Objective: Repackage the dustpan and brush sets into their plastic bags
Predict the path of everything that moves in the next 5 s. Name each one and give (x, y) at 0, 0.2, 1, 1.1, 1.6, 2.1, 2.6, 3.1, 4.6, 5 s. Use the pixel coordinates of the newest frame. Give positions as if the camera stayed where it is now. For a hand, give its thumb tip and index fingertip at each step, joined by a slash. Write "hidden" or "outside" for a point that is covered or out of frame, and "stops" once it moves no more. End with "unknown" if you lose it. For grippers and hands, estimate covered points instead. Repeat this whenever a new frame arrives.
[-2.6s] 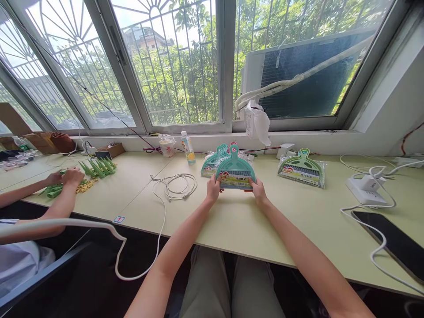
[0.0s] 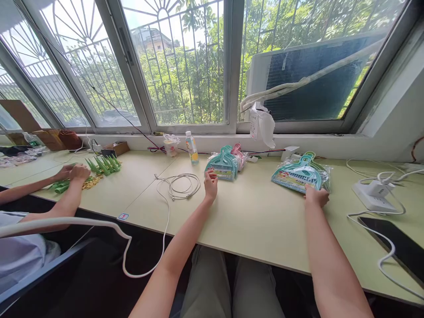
left hand: (217, 178)/(214, 172) (217, 178)/(215, 172) (221, 181)/(223, 177) (222, 181)/(224, 177) (223, 182)/(225, 178) (222, 182)/(224, 178) (222, 184)/(225, 178) (222, 181)/(223, 177) (206, 180)/(206, 173) (204, 179)/(204, 174)

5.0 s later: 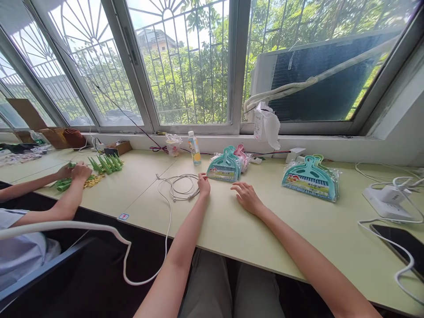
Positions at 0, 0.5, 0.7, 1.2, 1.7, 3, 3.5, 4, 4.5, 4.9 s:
teal dustpan: (225, 164) (225, 164) (225, 164) (227, 173) (231, 177) (234, 171) (237, 174) (235, 177) (230, 180) (227, 186)
teal brush with blue bristles: (225, 166) (225, 166) (225, 166) (227, 174) (231, 178) (235, 173) (239, 176) (236, 178) (231, 181) (229, 187)
colorful paper label: (222, 174) (222, 174) (222, 174) (227, 182) (230, 186) (240, 178) (244, 179) (240, 183) (236, 185) (234, 187)
clear plastic bag: (225, 165) (225, 165) (225, 165) (227, 174) (231, 177) (234, 172) (237, 175) (235, 177) (229, 180) (225, 184)
left hand: (206, 180)/(206, 175) (210, 176)/(207, 172) (209, 176)/(207, 173) (218, 176)/(216, 178) (224, 178)/(225, 179) (227, 179)/(225, 172) (226, 176)/(230, 175) (217, 171)/(221, 176) (208, 172)/(213, 174) (212, 172)/(211, 177)
right hand: (240, 195)/(231, 190) (239, 194)/(232, 189) (239, 193)/(236, 184) (239, 193)/(235, 185) (240, 193)/(230, 185) (246, 180)/(245, 182) (244, 181)/(248, 180) (241, 183)/(246, 181) (239, 186)/(242, 182) (237, 188)/(237, 183)

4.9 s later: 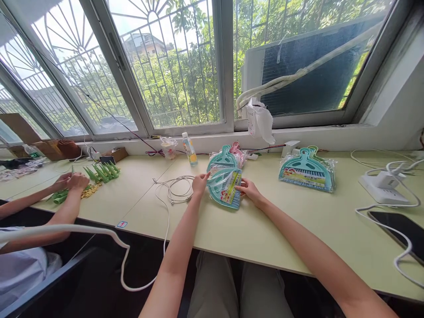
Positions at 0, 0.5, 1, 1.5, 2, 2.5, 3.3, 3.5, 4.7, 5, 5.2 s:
teal dustpan: (224, 185) (223, 187) (227, 181) (226, 182) (225, 183) (230, 181) (232, 179) (232, 179) (234, 177) (238, 174) (237, 174)
teal brush with blue bristles: (226, 186) (225, 187) (229, 181) (228, 182) (227, 183) (232, 181) (234, 179) (234, 179) (236, 177) stops
colorful paper label: (230, 186) (229, 187) (234, 181) (233, 181) (232, 182) (237, 179) (240, 176) (240, 176) (243, 175) (247, 173) (248, 173)
clear plastic bag: (222, 183) (221, 183) (222, 177) (220, 176) (218, 173) (211, 166) (209, 179) (203, 185) (185, 179) stops
left hand: (209, 172)/(208, 177) (204, 174)/(204, 175) (210, 174)/(207, 173) (209, 174)/(204, 170) (209, 173)/(206, 175) (199, 171)/(198, 173) (198, 174)/(193, 170) (190, 173)/(189, 170) (192, 172)/(194, 168) (228, 179)/(228, 185) (222, 175)/(223, 188)
right hand: (234, 186)/(234, 181) (234, 185)/(234, 180) (237, 182)/(238, 177) (237, 181)/(238, 177) (236, 183)/(236, 179) (240, 179)/(241, 177) (243, 177)/(244, 176) (243, 177)/(244, 176) (246, 176)/(247, 175) (249, 176)/(251, 174) (249, 176)/(251, 174)

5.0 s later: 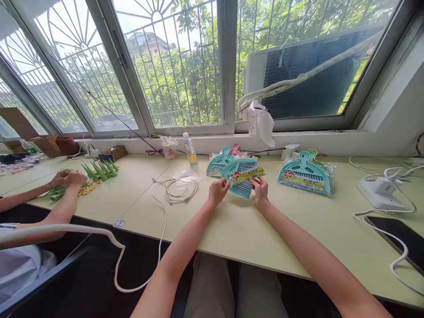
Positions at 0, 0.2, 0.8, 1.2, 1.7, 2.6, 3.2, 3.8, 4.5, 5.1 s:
teal dustpan: (238, 176) (237, 176) (227, 178) (222, 177) (224, 177) (237, 190) (226, 183) (213, 199) stops
teal brush with blue bristles: (240, 176) (239, 177) (229, 181) (224, 179) (226, 180) (237, 194) (243, 192) (246, 198) (249, 204) (253, 203)
colorful paper label: (248, 175) (249, 175) (251, 177) (256, 174) (262, 186) stops
left hand: (228, 180)/(228, 186) (223, 176)/(222, 189) (218, 172)/(218, 179) (211, 170)/(213, 178) (213, 169)/(214, 178) (232, 180)/(235, 178) (217, 171)/(219, 180) (209, 186)/(201, 190) (207, 182)/(204, 188) (206, 184)/(203, 189)
right hand: (249, 178)/(252, 175) (249, 178)/(252, 176) (253, 177)/(251, 179) (259, 174)/(260, 173) (265, 183)/(266, 179) (234, 180)/(238, 183) (240, 177)/(241, 182) unknown

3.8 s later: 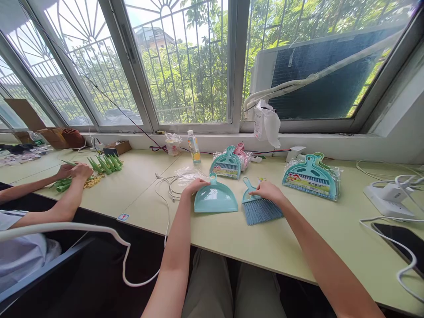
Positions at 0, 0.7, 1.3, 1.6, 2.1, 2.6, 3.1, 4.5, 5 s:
teal dustpan: (215, 198) (215, 199) (215, 199) (215, 199) (215, 199) (216, 200) (222, 199) (244, 208) (243, 208)
teal brush with blue bristles: (249, 198) (252, 204) (255, 204) (255, 204) (255, 204) (253, 206) (256, 196) (244, 210) (243, 210)
left hand: (212, 185)/(204, 189) (210, 180)/(207, 186) (209, 182)/(205, 187) (209, 182)/(205, 187) (213, 180)/(209, 186) (214, 183)/(207, 188) (216, 185)/(206, 187) (226, 184)/(219, 190) (227, 182)/(223, 188)

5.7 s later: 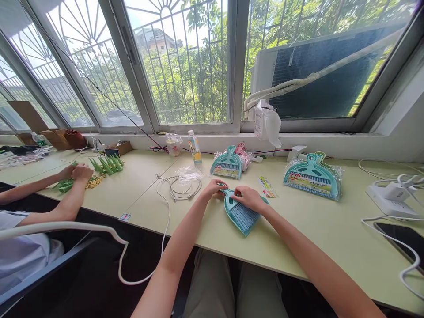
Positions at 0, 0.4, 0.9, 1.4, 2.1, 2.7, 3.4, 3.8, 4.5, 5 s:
teal dustpan: (242, 209) (241, 208) (241, 207) (241, 207) (243, 200) (230, 177) (220, 168) (223, 170) (229, 176) (230, 178)
teal brush with blue bristles: (243, 211) (242, 210) (242, 209) (242, 209) (243, 203) (232, 180) (222, 171) (225, 173) (231, 181) (230, 182)
colorful paper label: (268, 186) (268, 186) (268, 186) (268, 186) (268, 186) (261, 186) (256, 186) (256, 179) (252, 175) (250, 176)
left hand: (232, 187)/(227, 187) (231, 186)/(226, 185) (230, 191)/(227, 186) (230, 191)/(225, 186) (237, 187)/(239, 185) (223, 176)/(222, 175) (214, 173)/(212, 169) (216, 173)/(215, 170) (226, 179)/(223, 173) (227, 180)/(226, 173)
right hand: (232, 196)/(236, 197) (231, 195)/(235, 197) (231, 196)/(235, 196) (230, 196)/(235, 197) (238, 186)/(243, 189) (258, 183)/(260, 179) (259, 193)/(259, 185) (263, 181)/(262, 178) (254, 171)/(252, 171) (248, 177)/(250, 175)

